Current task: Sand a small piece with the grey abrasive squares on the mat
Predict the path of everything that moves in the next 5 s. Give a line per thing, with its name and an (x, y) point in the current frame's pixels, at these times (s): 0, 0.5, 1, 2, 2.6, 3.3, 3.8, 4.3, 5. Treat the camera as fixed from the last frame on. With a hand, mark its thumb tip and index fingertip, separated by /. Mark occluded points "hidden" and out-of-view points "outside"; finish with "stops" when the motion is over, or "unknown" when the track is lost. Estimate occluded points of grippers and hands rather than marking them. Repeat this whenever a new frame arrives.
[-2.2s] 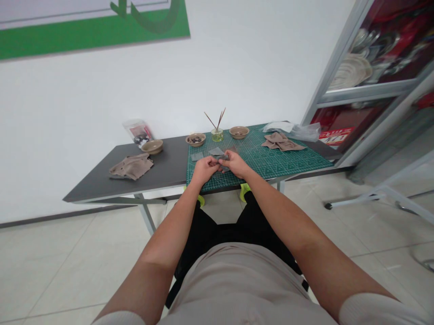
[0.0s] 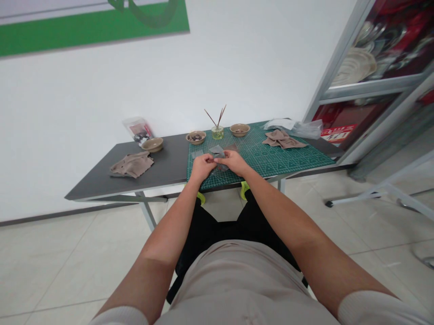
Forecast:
left hand: (215, 164)/(214, 165) (217, 164)/(216, 164) (217, 164)/(216, 164) (218, 164)/(216, 165) (218, 163)/(216, 165) (219, 163)/(216, 164) (219, 163)/(217, 163) (217, 159)/(213, 154) (219, 157)/(213, 163)
right hand: (213, 161)/(216, 158) (215, 159)/(221, 159) (214, 159)/(223, 158) (214, 157)/(225, 156) (215, 158)/(225, 157) (216, 156)/(226, 156) (216, 157)/(226, 156) (220, 154)/(228, 154) (219, 155)/(223, 154)

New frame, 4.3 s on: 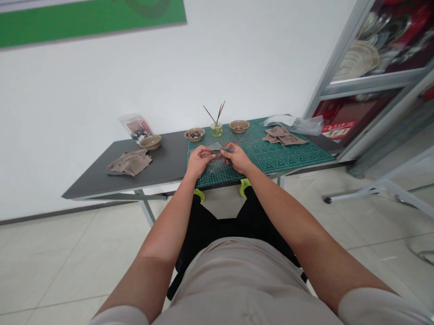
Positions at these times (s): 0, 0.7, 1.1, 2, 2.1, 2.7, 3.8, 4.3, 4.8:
right hand: (219, 151)/(227, 151) (218, 152)/(222, 151) (217, 152)/(221, 152) (216, 155)/(216, 154) stops

